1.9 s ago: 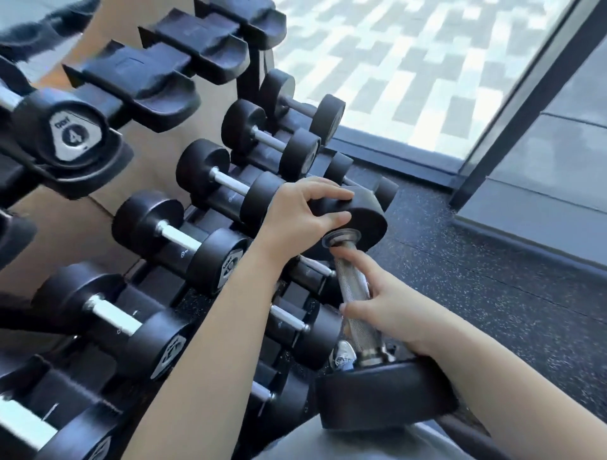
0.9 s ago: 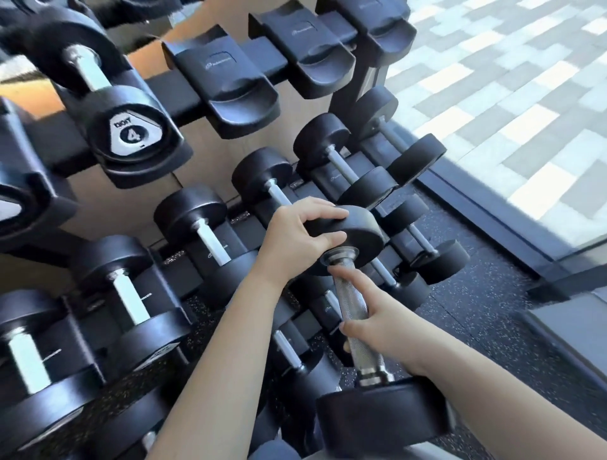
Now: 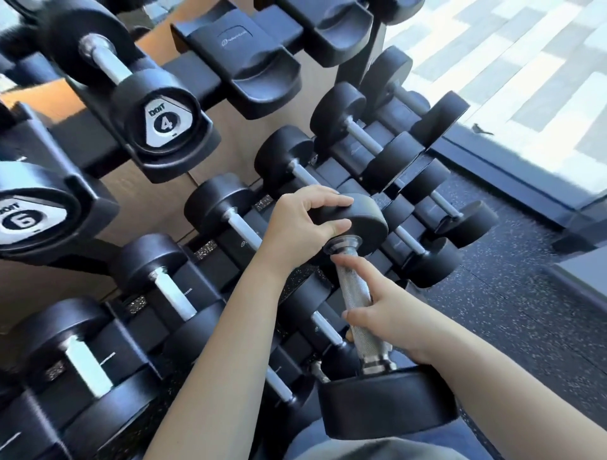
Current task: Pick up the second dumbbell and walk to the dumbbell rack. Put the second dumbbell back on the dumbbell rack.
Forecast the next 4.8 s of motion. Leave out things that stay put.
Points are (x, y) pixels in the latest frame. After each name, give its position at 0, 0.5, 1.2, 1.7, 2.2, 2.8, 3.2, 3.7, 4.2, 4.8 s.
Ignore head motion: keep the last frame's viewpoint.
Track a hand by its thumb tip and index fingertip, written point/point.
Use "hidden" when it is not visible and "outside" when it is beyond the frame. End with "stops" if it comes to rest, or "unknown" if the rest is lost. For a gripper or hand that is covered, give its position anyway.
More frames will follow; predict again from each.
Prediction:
black dumbbell marked 4: (359, 308) (455, 224) (506, 145) (422, 127) (337, 73) (254, 26) (239, 20) (232, 20) outside outside
left hand: (347, 222)/(351, 198) (433, 149)/(436, 126) (469, 86)/(469, 60) (386, 69)/(386, 39) (299, 9)/outside outside outside outside (252, 15)/(239, 1) (256, 53)/(233, 15)
right hand: (345, 310)/(325, 255) (439, 231)/(417, 183) (492, 159)/(460, 118) (407, 140)/(379, 99) (326, 85)/(296, 44) (249, 31)/outside (232, 23)/outside (244, 33)/(223, 4) (262, 17)/outside (272, 35)/(258, 2)

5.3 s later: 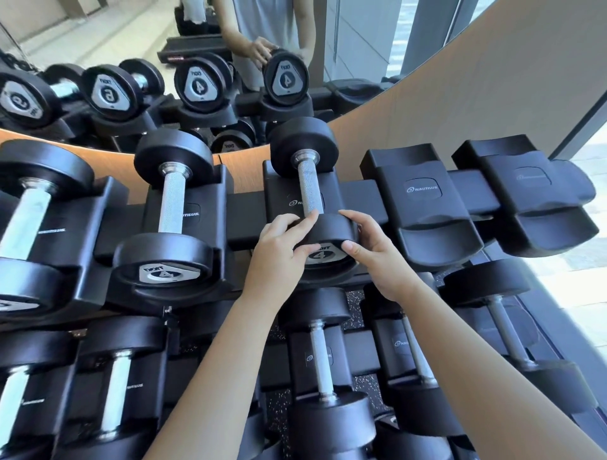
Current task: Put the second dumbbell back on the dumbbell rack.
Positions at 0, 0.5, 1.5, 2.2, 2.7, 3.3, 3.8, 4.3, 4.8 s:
left hand: (313, 243)/(313, 207) (305, 245)/(301, 212) (282, 395)/(274, 361) outside outside unknown
right hand: (339, 243)/(338, 213) (342, 245)/(341, 215) (341, 384)/(336, 347) outside outside unknown

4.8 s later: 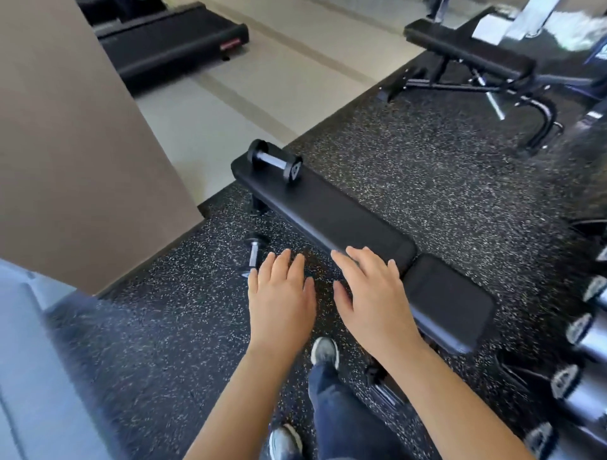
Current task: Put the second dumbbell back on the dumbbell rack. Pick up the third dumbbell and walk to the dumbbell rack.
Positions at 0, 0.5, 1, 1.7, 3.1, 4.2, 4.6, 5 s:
small black dumbbell marked 2: (273, 161) (273, 161) (273, 161) (273, 161) (273, 159) (276, 117) (284, 77) (296, 62)
left hand: (307, 281)/(296, 257) (305, 183)/(298, 165) (260, 135)/(255, 120) (247, 118)/(244, 109) (257, 153)/(255, 143) (257, 102)/(256, 86) (263, 57)/(265, 33) (282, 29)/(283, 4)
right hand: (338, 284)/(336, 255) (329, 168)/(325, 149) (274, 126)/(272, 111) (265, 114)/(263, 104) (268, 162)/(263, 151) (274, 122)/(261, 102) (281, 87)/(266, 66) (291, 73)/(283, 42)

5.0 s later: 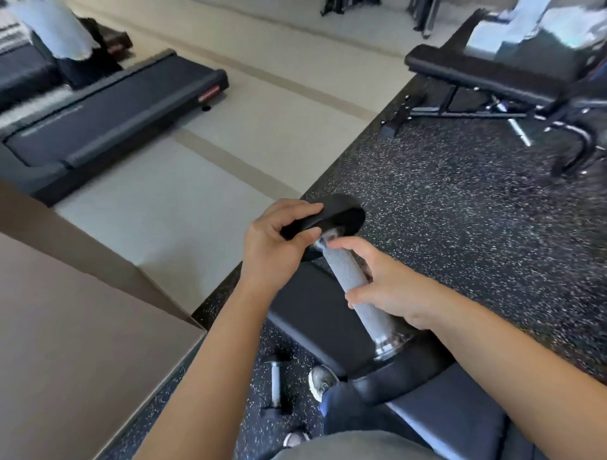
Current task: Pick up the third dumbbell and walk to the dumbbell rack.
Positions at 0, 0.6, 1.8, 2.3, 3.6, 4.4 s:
small black dumbbell marked 2: (358, 292) outside hidden hidden hidden hidden
left hand: (320, 228)/(325, 203) (483, 370)/(529, 365) unknown
right hand: (345, 297)/(321, 241) outside/(464, 392) unknown

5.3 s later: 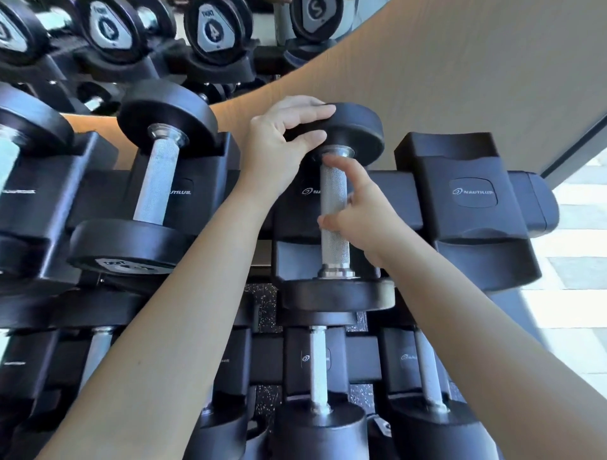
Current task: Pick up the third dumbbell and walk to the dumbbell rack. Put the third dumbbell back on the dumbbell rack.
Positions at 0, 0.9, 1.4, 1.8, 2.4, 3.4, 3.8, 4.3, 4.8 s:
small black dumbbell marked 2: (335, 213) (328, 186) (326, 185) (329, 183) (332, 184) (328, 190) stops
left hand: (322, 135)/(329, 99) (314, 146)/(319, 110) (296, 243)/(300, 211) (294, 258)/(297, 217) (313, 245)/(322, 207) (294, 419)/(293, 379) outside outside unknown
right hand: (321, 215)/(318, 153) (318, 190)/(319, 145) (341, 219)/(333, 203) (349, 246)/(346, 212) (366, 254)/(368, 224) (376, 401)/(370, 349) outside outside unknown

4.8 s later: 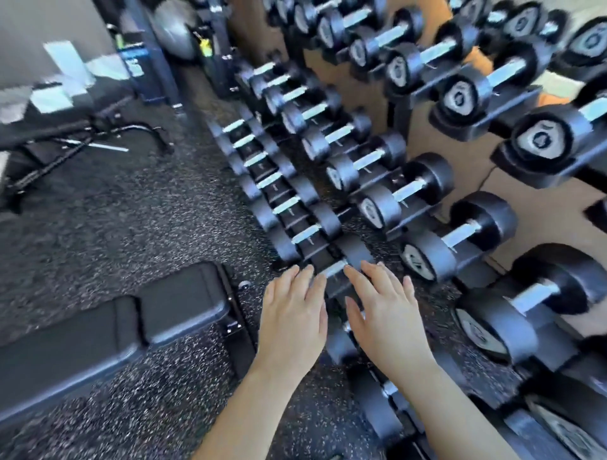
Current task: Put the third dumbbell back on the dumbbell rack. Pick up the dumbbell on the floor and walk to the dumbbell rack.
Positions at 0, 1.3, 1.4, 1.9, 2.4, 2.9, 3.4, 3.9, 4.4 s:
left hand: (319, 308)/(320, 281) outside outside outside outside outside outside outside outside
right hand: (351, 307)/(352, 274) outside outside outside outside outside outside outside outside

